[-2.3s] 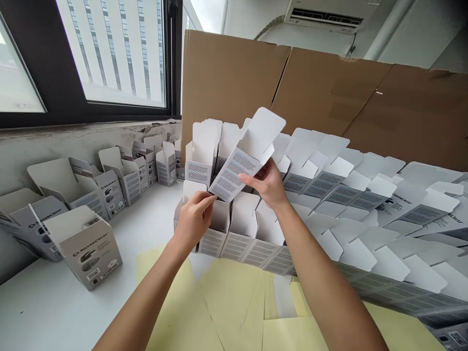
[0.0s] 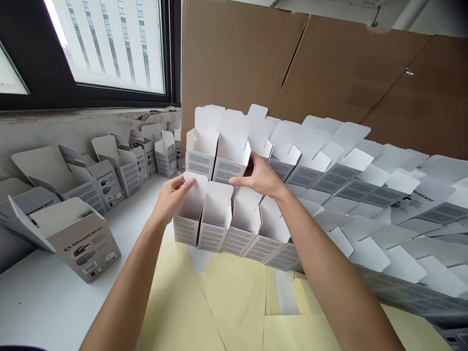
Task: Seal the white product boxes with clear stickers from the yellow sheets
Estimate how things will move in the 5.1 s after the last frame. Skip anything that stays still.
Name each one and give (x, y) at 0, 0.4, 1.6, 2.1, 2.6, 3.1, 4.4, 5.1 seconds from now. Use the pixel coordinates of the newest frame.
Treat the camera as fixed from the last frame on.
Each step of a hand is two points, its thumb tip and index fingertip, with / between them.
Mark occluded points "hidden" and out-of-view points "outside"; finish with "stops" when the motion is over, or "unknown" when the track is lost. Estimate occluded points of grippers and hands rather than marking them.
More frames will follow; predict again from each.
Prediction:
white product box: (79, 241) (79, 241) (81, 238) (98, 282) (228, 315) (227, 309) stops
yellow sticker sheet: (303, 334) (303, 334) (303, 334) (303, 334) (303, 334) (303, 334) outside outside
left hand: (198, 178)/(198, 182) (198, 178)/(198, 182) (86, 261)/(35, 249) (93, 346)/(111, 292) (159, 310)/(146, 277) outside outside outside
right hand: (229, 180)/(231, 158) (232, 181)/(233, 164) (117, 277)/(108, 280) outside/(159, 267) outside/(263, 318) outside (337, 339)/outside (329, 342)/outside

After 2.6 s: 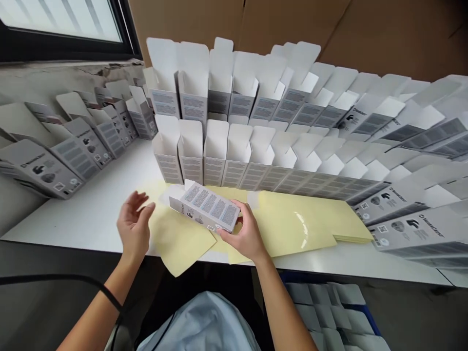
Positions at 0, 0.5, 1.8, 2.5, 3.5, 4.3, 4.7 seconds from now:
yellow sticker sheet: (289, 229) (289, 229) (285, 237) (282, 237) (281, 237) stops
left hand: (155, 202)/(143, 190) (258, 257)/(271, 256) (273, 219)/(268, 223) (274, 214)/(267, 225) stops
right hand: (220, 229)/(229, 203) (300, 248)/(302, 259) (276, 207)/(287, 214) (271, 209)/(281, 217) (269, 209)/(278, 217) stops

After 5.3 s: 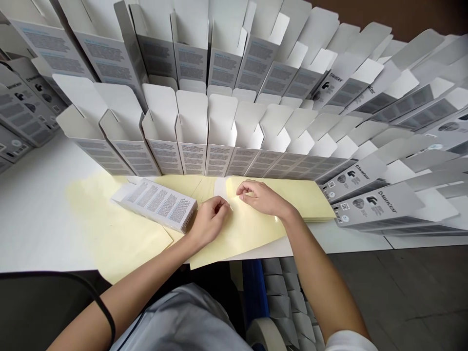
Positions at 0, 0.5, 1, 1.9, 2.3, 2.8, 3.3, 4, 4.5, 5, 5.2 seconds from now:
small clear sticker: (235, 198) (232, 203) (215, 211) (194, 211) (190, 211) (187, 213) (184, 215) (189, 209) hidden hidden hidden
left hand: (229, 205)/(227, 215) (216, 216)/(224, 217) (194, 229)/(200, 229) (188, 219)/(184, 198) stops
right hand: (241, 196)/(238, 197) (235, 198)/(239, 218) (217, 207)/(222, 224) (195, 207)/(196, 214) (190, 208)/(195, 217) (187, 210)/(193, 218) (180, 214)/(191, 220) (187, 204)/(188, 199) (182, 213)/(191, 201) (191, 199)/(193, 206) (184, 207)/(189, 203)

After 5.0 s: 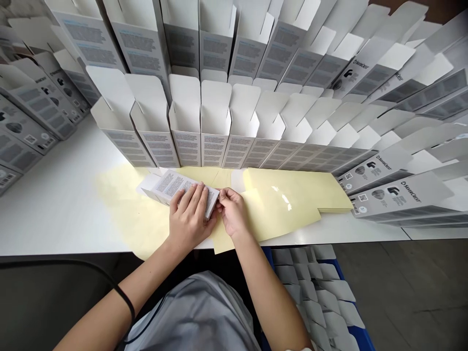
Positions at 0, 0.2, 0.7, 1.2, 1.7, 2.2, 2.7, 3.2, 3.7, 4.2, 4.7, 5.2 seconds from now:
white product box: (178, 191) (177, 192) (178, 190) (193, 195) (198, 201) outside (219, 5) (195, 43) (202, 48) (199, 46) (196, 52) (197, 43)
left hand: (215, 210)/(211, 188) (214, 210)/(211, 188) (211, 209)/(212, 187) (176, 202)/(138, 187) (201, 218)/(181, 177) (169, 127)/(172, 114) (167, 89)/(180, 85) (169, 90)/(179, 88) (167, 92)/(179, 86) (169, 92)/(181, 83) (172, 96)/(183, 77) (170, 103)/(179, 92)
right hand: (216, 189)/(216, 196) (211, 195)/(212, 193) (212, 191)/(211, 192) (217, 202)/(213, 198) (220, 215)/(226, 179) (222, 20)/outside (187, 33)/outside (182, 69)/(190, 34) (193, 76)/(190, 50) (195, 75)/(193, 54) (184, 75)/(198, 71) (176, 38)/(205, 42)

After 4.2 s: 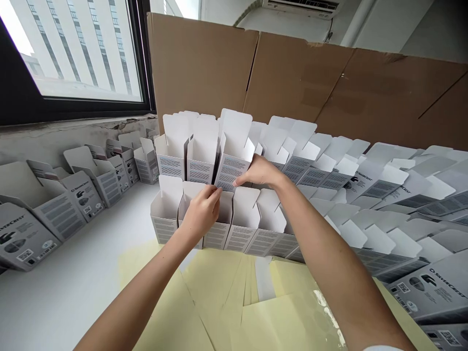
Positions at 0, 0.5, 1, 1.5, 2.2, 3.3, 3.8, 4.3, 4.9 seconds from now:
white product box: (23, 234) (23, 234) (23, 234) (23, 234) (7, 231) (163, 261) (208, 282) stops
yellow sticker sheet: (287, 325) (287, 325) (287, 325) (287, 325) (287, 325) (287, 325) (287, 325) (307, 343) (309, 337)
left hand: (214, 197)/(224, 190) (216, 199)/(227, 187) (214, 205)/(223, 199) (123, 250)/(129, 247) (24, 256)/outside (147, 333)/(157, 299) outside outside/(310, 344) outside
right hand: (235, 185)/(235, 171) (227, 184)/(237, 182) (228, 170)/(249, 176) (115, 244)/(124, 262) (32, 255)/(35, 242) (192, 335)/(208, 274) (242, 335)/(251, 280) outside outside

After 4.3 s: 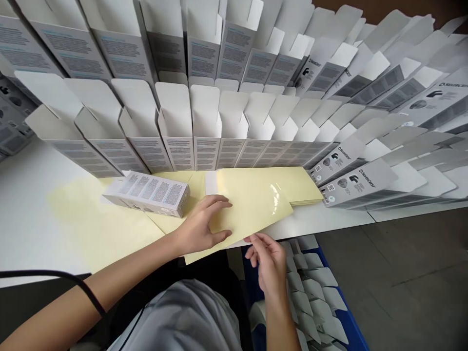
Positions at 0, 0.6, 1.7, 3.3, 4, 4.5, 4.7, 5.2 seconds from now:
yellow sticker sheet: (245, 214) (251, 211) stops
left hand: (229, 232)/(233, 208) (241, 236)/(245, 214) (253, 229)/(250, 237) (254, 231)/(252, 239) (254, 230)/(250, 234) (246, 231)/(243, 232) stops

